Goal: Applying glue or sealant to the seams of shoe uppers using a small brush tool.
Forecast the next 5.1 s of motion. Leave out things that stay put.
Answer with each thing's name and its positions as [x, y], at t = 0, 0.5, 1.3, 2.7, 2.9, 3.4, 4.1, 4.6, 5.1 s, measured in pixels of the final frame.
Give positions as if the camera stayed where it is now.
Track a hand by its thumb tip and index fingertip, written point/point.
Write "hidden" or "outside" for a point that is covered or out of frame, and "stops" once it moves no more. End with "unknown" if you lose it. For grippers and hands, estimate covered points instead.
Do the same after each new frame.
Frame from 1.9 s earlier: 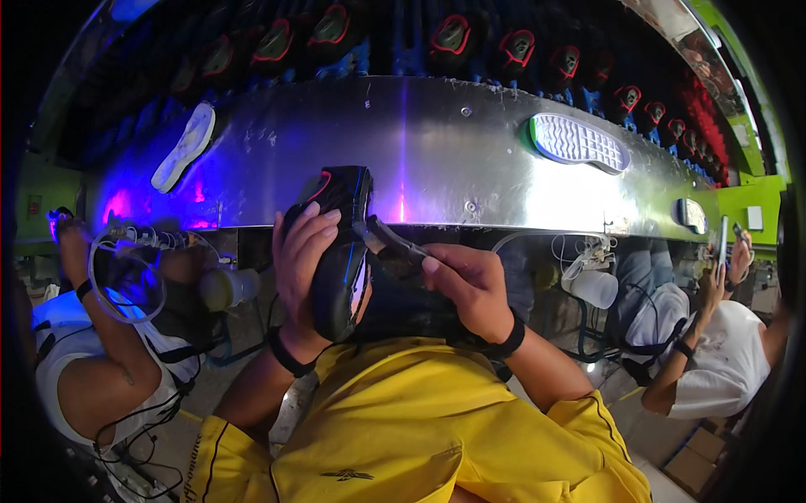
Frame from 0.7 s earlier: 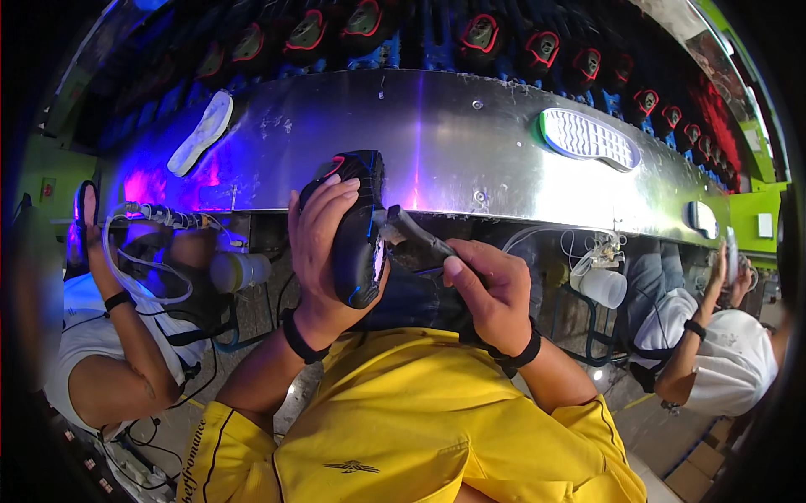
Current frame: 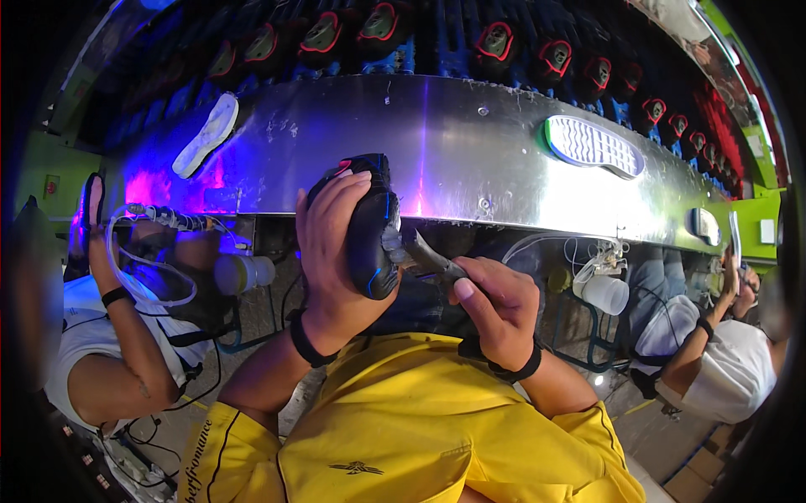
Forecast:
small black-handled brush: [431, 255] [487, 222] [432, 163] [467, 189] [466, 217] [491, 235] [510, 220] [533, 177] [527, 159]
black shoe upper with red trim: [369, 226] [413, 191] [366, 119] [398, 214] [391, 210] [388, 187] [403, 190] [420, 186] [409, 183]
left hand: [388, 241]/[368, 184] [401, 209]/[397, 135] [381, 171]/[372, 100] [391, 230]/[377, 143] [373, 213]/[366, 146] [366, 173]/[362, 129] [376, 153]/[387, 138] [372, 153]/[411, 177] [384, 190]/[436, 214]
right hand: [455, 285]/[447, 268] [515, 257]/[515, 230] [448, 187]/[443, 165] [500, 218]/[501, 201] [503, 240]/[499, 221] [530, 258]/[525, 237] [551, 246]/[549, 224] [582, 200]/[583, 169] [569, 185]/[568, 154]

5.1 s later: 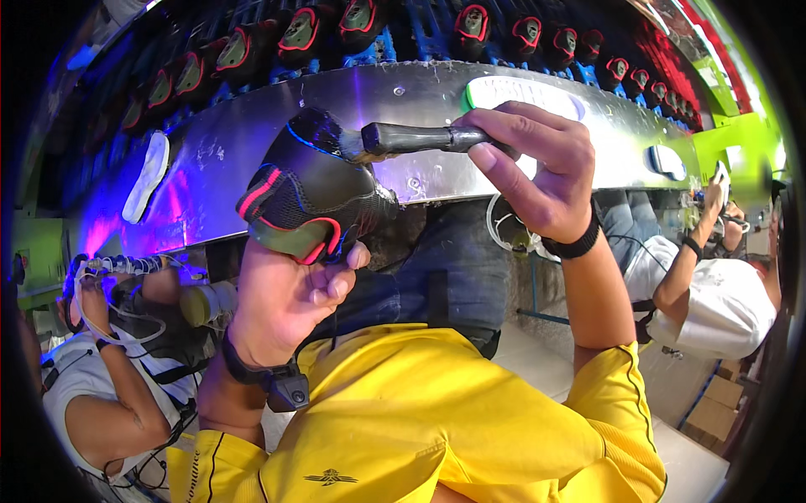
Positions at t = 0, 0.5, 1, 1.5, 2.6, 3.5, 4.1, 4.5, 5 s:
small black-handled brush: [418, 138] [427, 170] [421, 180] [520, 157] [535, 169] [487, 171] [397, 159] [341, 167] [316, 181]
black shoe upper with red trim: [315, 186] [323, 199] [356, 198] [448, 2] [384, 14] stops
black shoe upper with red trim: [359, 20] [359, 20] [359, 20] hidden [283, 52] [341, 248] [233, 155] [264, 232] [267, 251]
left hand: [292, 199]/[347, 211] [305, 208]/[358, 225] [302, 191]/[353, 176] [438, 9]/outside [294, 49]/[287, 20] [331, 286]/[329, 223] [256, 205]/[231, 143] [280, 244]/[239, 192] [284, 260]/[250, 230]
right hand: [472, 156]/[468, 121] [460, 181]/[455, 161] [453, 197]/[456, 179] [526, 181]/[529, 169] [541, 200]/[533, 183] [497, 208]/[492, 191] [415, 194]/[418, 177] [364, 188]/[352, 196] [336, 194]/[340, 194]

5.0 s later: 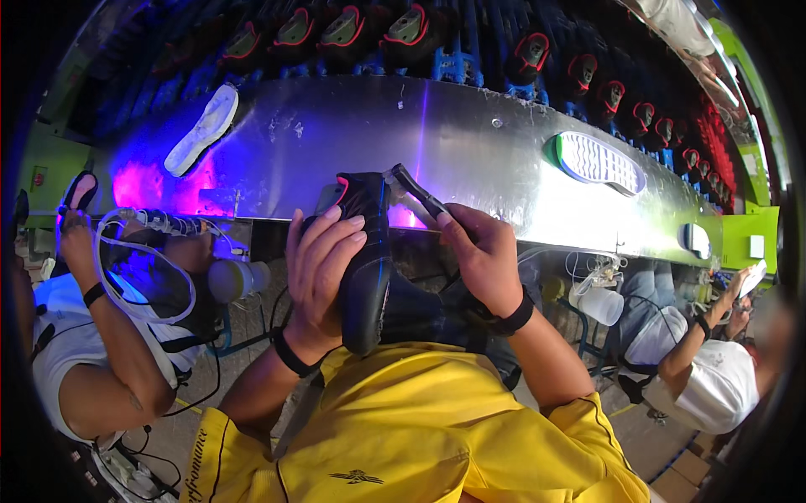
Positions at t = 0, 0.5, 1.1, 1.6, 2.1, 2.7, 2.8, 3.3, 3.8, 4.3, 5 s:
small black-handled brush: [419, 195] [418, 199] [411, 234] [424, 264] [472, 270] [462, 174] [445, 165] [417, 176] [442, 183] [455, 184] [463, 232]
black shoe upper with red trim: [361, 260] [360, 259] [356, 258] [363, 258] [409, 228] [388, 151] [375, 140] [358, 113] [359, 174] [389, 212] [372, 189]
left hand: [382, 275]/[358, 237] [377, 274]/[355, 241] [365, 270]/[346, 234] [380, 263]/[353, 215] [392, 235]/[388, 169] [370, 190]/[373, 122] [367, 182]/[367, 117] [356, 170]/[345, 102] [362, 208]/[329, 135] [383, 251]/[357, 154] [352, 186]/[343, 132]
right hand: [442, 217]/[438, 215] [440, 221]/[439, 217] [437, 259]/[431, 257] [449, 290]/[443, 277] [489, 299]/[483, 278] [492, 202]/[485, 176] [470, 192]/[464, 168] [437, 198]/[436, 181] [461, 212]/[455, 204] [481, 217]/[484, 201] [501, 256]/[499, 235]

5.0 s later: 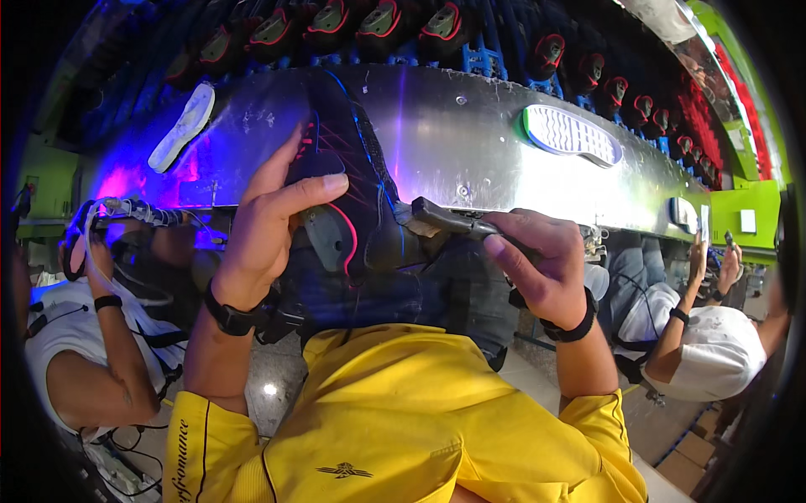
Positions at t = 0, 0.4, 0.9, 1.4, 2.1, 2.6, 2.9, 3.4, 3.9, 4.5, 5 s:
small black-handled brush: [448, 220] [476, 182] [481, 141] [481, 151] [462, 159] [497, 163] [490, 165] [492, 176] [501, 187] [492, 154] [498, 135]
black shoe upper with red trim: [353, 182] [362, 181] [364, 175] [357, 184] [406, 208] [397, 190] [395, 188] [393, 189] [385, 185] [397, 171] [397, 175]
left hand: [332, 178]/[322, 120] [329, 138]/[352, 142] [330, 161]/[373, 190] [352, 188]/[389, 197] [354, 178]/[410, 193] [355, 146]/[381, 150] [348, 145]/[378, 148] [338, 141]/[365, 147] [318, 145]/[360, 151] [385, 209]/[374, 122] [363, 191]/[367, 119]
right hand: [488, 244]/[485, 223] [527, 212]/[523, 182] [536, 167]/[535, 128] [519, 173]/[515, 141] [487, 181]/[484, 173] [523, 189]/[521, 167] [527, 190]/[525, 162] [531, 195]/[529, 158] [536, 199]/[534, 166] [505, 179]/[506, 172] [482, 197]/[499, 155]

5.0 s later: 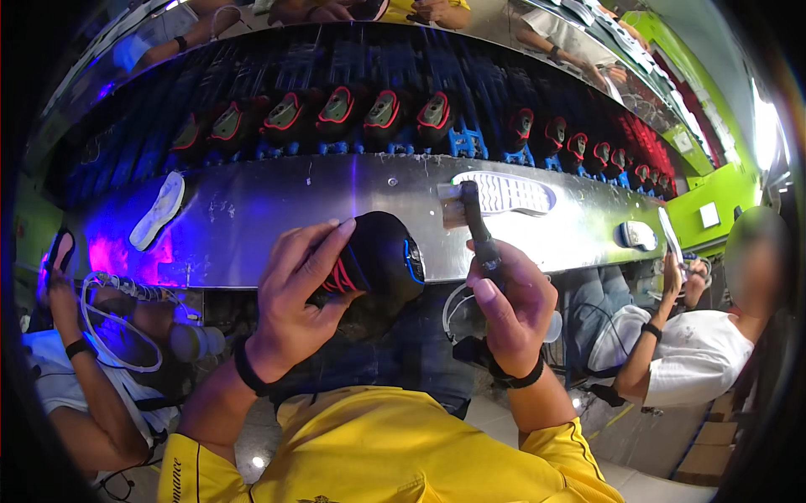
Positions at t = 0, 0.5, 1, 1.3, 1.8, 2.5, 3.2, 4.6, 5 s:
small black-handled brush: [477, 226] [446, 203] [492, 187] [515, 220] [528, 251] [510, 253] [477, 226] [351, 242] [313, 254]
black shoe upper with red trim: [374, 262] [356, 258] [350, 250] [362, 208] [459, 135] [460, 121] stops
black shoe upper with red trim: [433, 114] [433, 114] [433, 114] [433, 114] [433, 115] [433, 116] [373, 161] [206, 237] [210, 292]
left hand: [348, 289]/[352, 223] [323, 274]/[336, 232] [316, 268]/[332, 221] [337, 243]/[346, 174] [473, 119]/[472, 118] [441, 101]/[442, 85] [347, 172]/[358, 135] [256, 267]/[219, 211] [255, 308]/[222, 269]
right hand: [467, 290]/[479, 244] [382, 296]/[450, 220] [466, 243]/[480, 209] [495, 261]/[503, 236] [506, 278]/[520, 259] [489, 280]/[505, 260] [436, 272]/[465, 234] [361, 271]/[356, 267] [328, 275]/[322, 274]

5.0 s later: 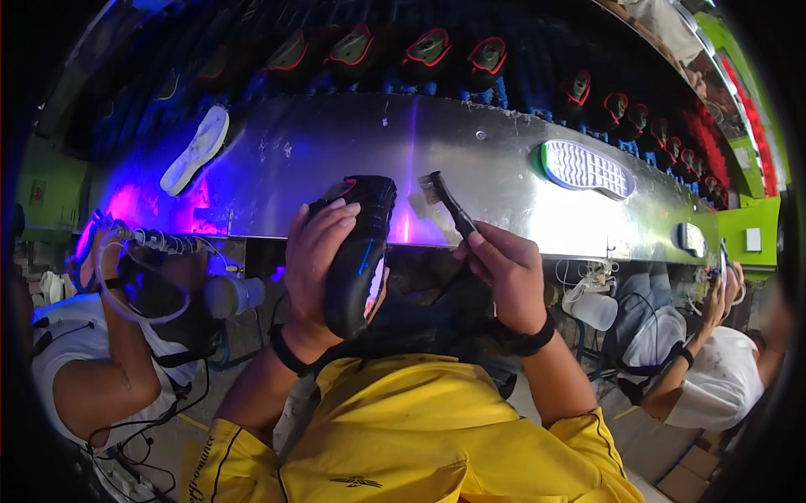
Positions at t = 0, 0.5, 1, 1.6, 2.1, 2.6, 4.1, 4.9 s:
small black-handled brush: [452, 207] [416, 222] [414, 246] [444, 276] [504, 262] [501, 199] [455, 201] [479, 210]
black shoe upper with red trim: [358, 254] [355, 260] [359, 264] [382, 253] [436, 230] [433, 169] [380, 168] [425, 215]
left hand: [375, 267]/[352, 217] [373, 274]/[349, 243] [371, 273]/[347, 240] [392, 263]/[379, 204] [410, 239]/[417, 166] [396, 204]/[409, 129] [381, 207]/[366, 150] [425, 249]/[395, 161]
right hand: [472, 234]/[457, 231] [439, 245]/[431, 253] [443, 266]/[436, 263] [467, 304]/[455, 288] [521, 297]/[517, 271] [525, 231]/[522, 204] [473, 229]/[461, 219] [506, 239]/[499, 225]

